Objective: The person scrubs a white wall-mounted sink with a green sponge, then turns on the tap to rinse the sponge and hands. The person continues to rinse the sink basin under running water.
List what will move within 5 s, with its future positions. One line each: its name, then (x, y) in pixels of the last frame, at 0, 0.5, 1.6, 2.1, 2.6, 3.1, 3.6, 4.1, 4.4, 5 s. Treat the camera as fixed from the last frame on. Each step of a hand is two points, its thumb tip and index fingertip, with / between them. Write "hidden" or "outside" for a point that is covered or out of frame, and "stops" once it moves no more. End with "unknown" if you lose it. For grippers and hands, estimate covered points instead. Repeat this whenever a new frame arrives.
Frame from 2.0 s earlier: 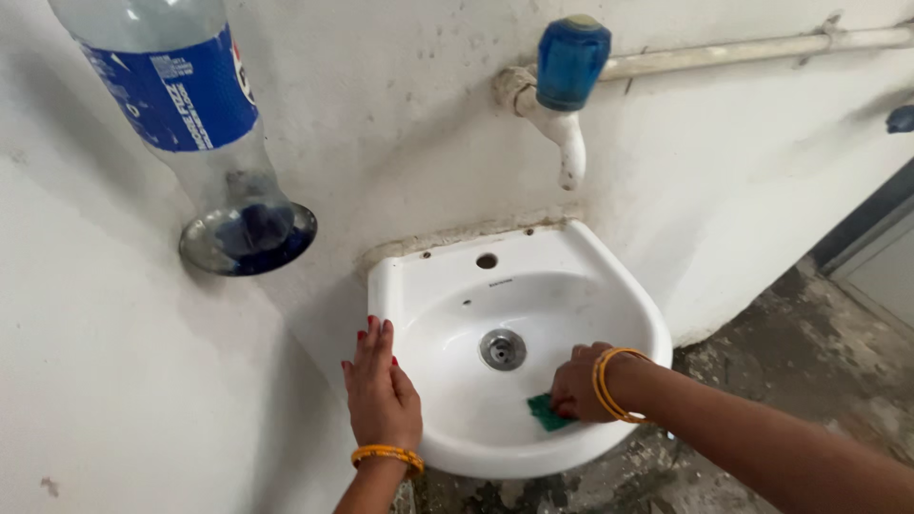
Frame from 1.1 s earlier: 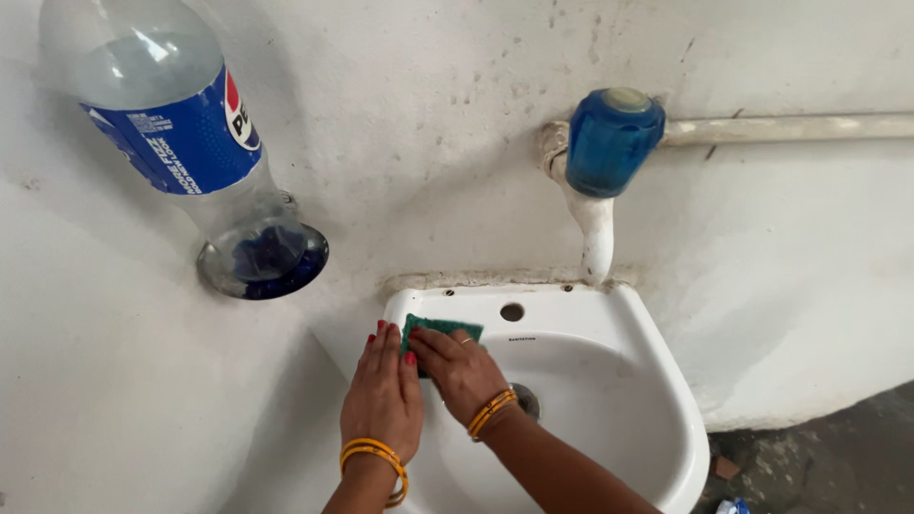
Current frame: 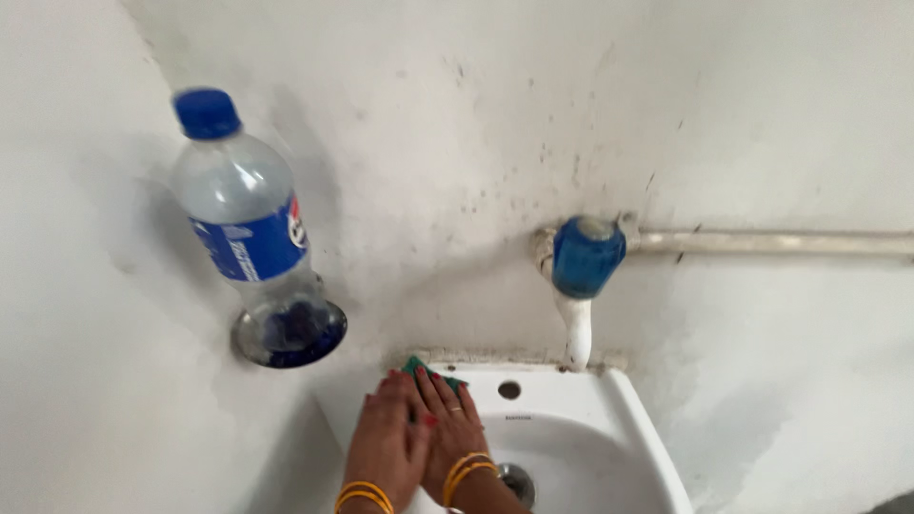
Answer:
green scouring sponge: (427, 376) (525, 377) (588, 395) (617, 395) (651, 456) (655, 477) (606, 420) (521, 397) (520, 398) (507, 394)
left hand: (429, 417)/(403, 371) (464, 440)/(466, 368) (461, 439)/(494, 383) (524, 460)/(564, 406) (539, 473)/(582, 407) (508, 459)/(553, 402) (428, 442)/(451, 383) (434, 441)/(463, 380) (438, 446)/(466, 386) (439, 431)/(461, 383)
right hand: (407, 432)/(412, 378) (492, 425)/(527, 368) (541, 438)/(589, 378) (554, 454)/(618, 379) (576, 506)/(659, 444) outside/(671, 473) (544, 466)/(595, 401) (492, 449)/(520, 389) (475, 436)/(520, 383) (462, 425)/(504, 380)

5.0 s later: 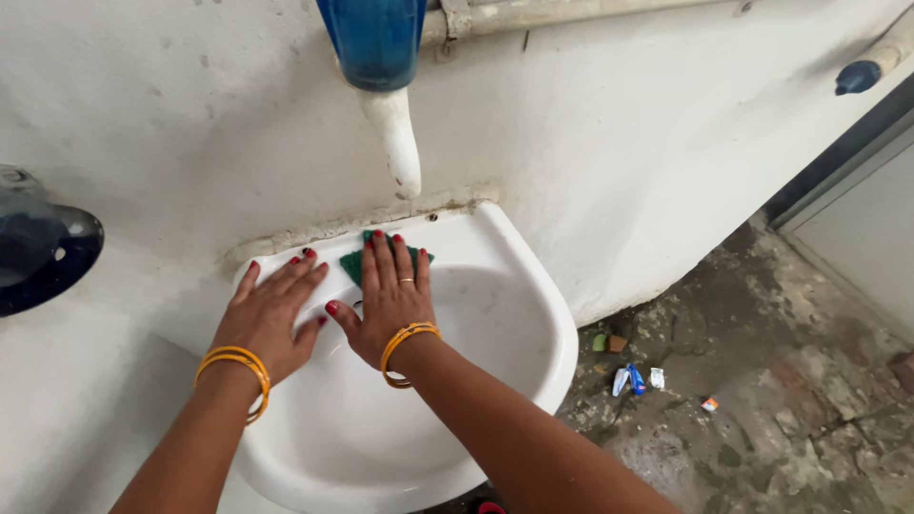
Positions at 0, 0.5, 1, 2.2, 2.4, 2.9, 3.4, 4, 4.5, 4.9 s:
green scouring sponge: (378, 260) (327, 290) (331, 284) (314, 353) (320, 375) (414, 299) (444, 289) (409, 262) (331, 285) (310, 281)
left hand: (313, 321)/(324, 262) (290, 284)/(296, 258) (287, 278)/(290, 249) (290, 284)/(301, 274) (287, 282)/(299, 271) (282, 281)/(294, 274) (280, 278)/(294, 274) (278, 273)/(293, 266) stops
right hand: (335, 308)/(372, 246) (306, 353)/(310, 288) (290, 354)/(290, 290) (318, 347)/(308, 330) (307, 416)/(298, 415) (419, 290)/(430, 282) (448, 284)/(463, 273) (418, 252)/(432, 245) (345, 283)/(345, 257) (302, 312)/(299, 291)

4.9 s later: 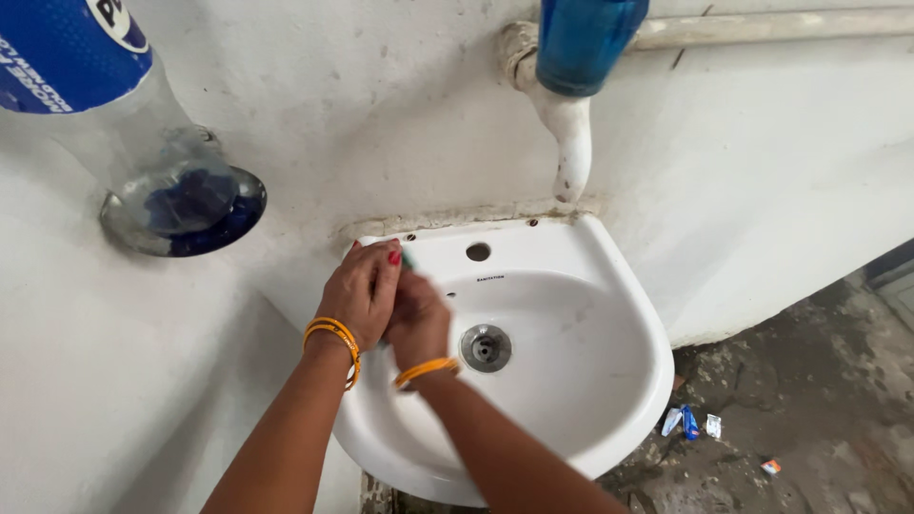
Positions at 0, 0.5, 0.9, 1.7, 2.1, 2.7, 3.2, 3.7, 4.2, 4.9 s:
green scouring sponge: (407, 266) (364, 398) (485, 417) (416, 380) (525, 367) (535, 345) (510, 345) (519, 347) (528, 340) (491, 339)
left hand: (390, 255)/(398, 249) (408, 271)/(398, 253) (408, 272)/(404, 249) (401, 363)/(409, 349) (413, 368)/(414, 365) (434, 380)/(432, 345) (486, 423)/(450, 346) (485, 431)/(451, 346) (486, 426)/(452, 343) (490, 434)/(457, 346)
right hand: (395, 294)/(396, 273) (369, 394)/(363, 389) (502, 437)/(497, 420) (396, 447)/(388, 406) (506, 424)/(517, 391) (507, 397)/(524, 349) (493, 403)/(506, 352) (490, 400)/(510, 348) (497, 393)/(514, 346) (473, 394)/(478, 345)

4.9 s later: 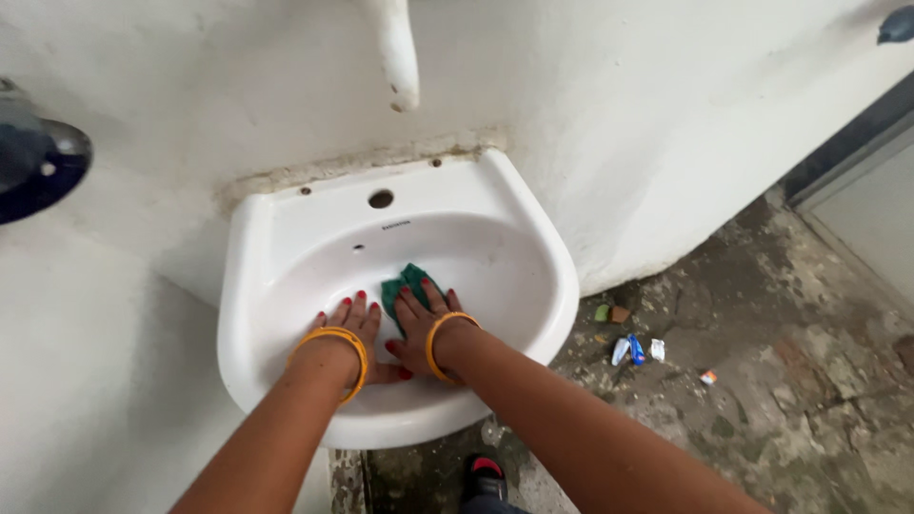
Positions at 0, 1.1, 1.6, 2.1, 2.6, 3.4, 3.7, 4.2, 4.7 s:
green scouring sponge: (407, 291) (410, 316) (420, 312) (395, 339) (427, 343) (484, 351) (467, 299) (436, 211) (458, 237)
left hand: (410, 381)/(374, 303) (411, 376)/(375, 299) (410, 381)/(372, 298) (409, 385)/(373, 298) (408, 385)/(370, 300) (407, 386)/(371, 300) (406, 384)/(370, 299) (407, 382)/(370, 297) (318, 293)/(350, 255)
right hand: (393, 346)/(396, 299) (410, 315)/(410, 307) (432, 309)/(418, 300) (399, 334)/(388, 313) (484, 317)/(465, 277) (501, 348)/(488, 315) (458, 325)/(445, 282) (447, 230)/(441, 203) (473, 233)/(476, 211)

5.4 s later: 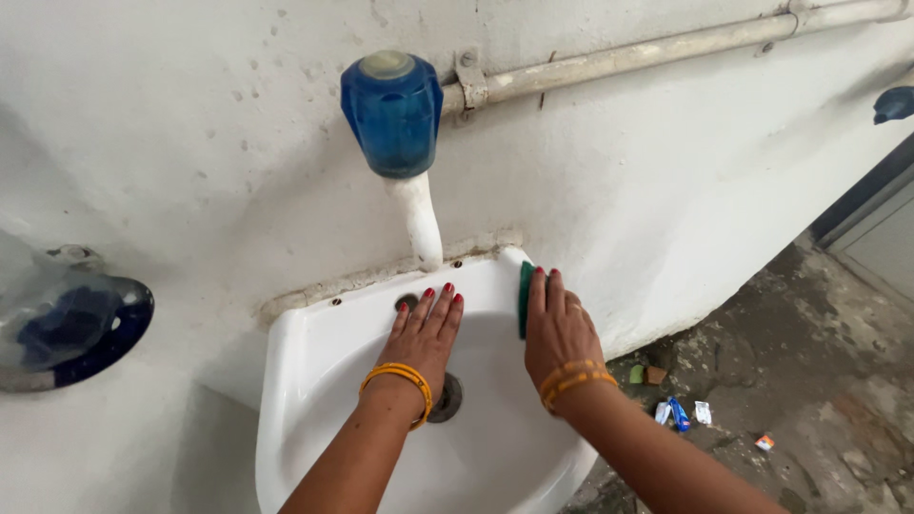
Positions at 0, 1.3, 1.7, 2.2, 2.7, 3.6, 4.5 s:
green scouring sponge: (528, 298) (532, 321) (560, 353) hidden hidden (597, 397) (553, 391)
left hand: (421, 358)/(458, 297) (437, 345)/(447, 280) (452, 352)/(471, 289) (507, 355)/(550, 295) (525, 368)/(565, 322) (540, 422)/(570, 375) (538, 510)/(539, 413)
right hand: (539, 329)/(540, 269) (542, 347)/(566, 312) (553, 367)/(586, 354) (552, 367)/(553, 304) (559, 411)/(575, 346) (533, 424)/(614, 397) (545, 421)/(559, 372)

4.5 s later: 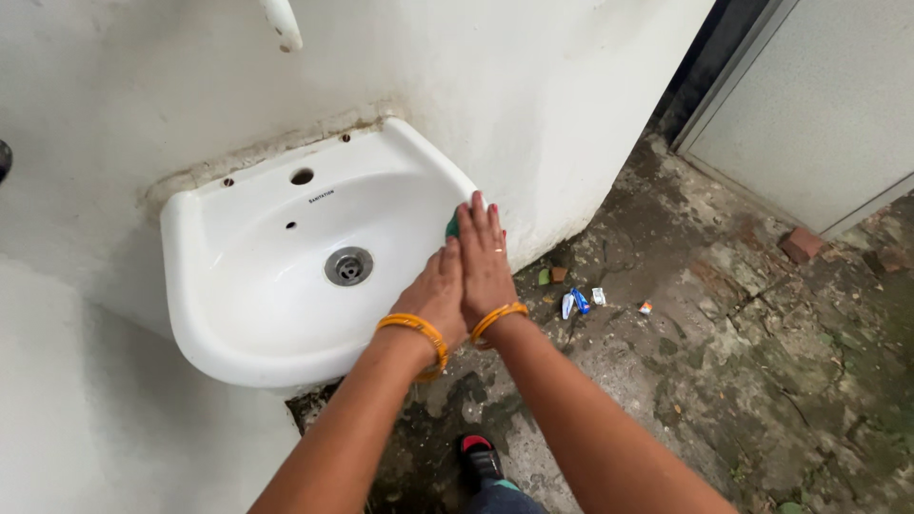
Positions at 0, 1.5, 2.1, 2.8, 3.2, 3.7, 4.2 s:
green scouring sponge: (457, 224) hidden (260, 360) (257, 355) (203, 353) (224, 359) (189, 272)
left hand: (456, 315)/(447, 241) (289, 401)/(264, 329) (261, 410)/(240, 369) (255, 347)/(273, 359) (231, 334)/(212, 354) (256, 349)/(211, 369) (219, 285)/(172, 291)
right hand: (454, 251)/(460, 207) (309, 398)/(292, 330) (292, 391)/(288, 336) (313, 343)/(278, 340) (352, 313)/(361, 322) (351, 320)/(361, 328) (320, 316)/(357, 328)

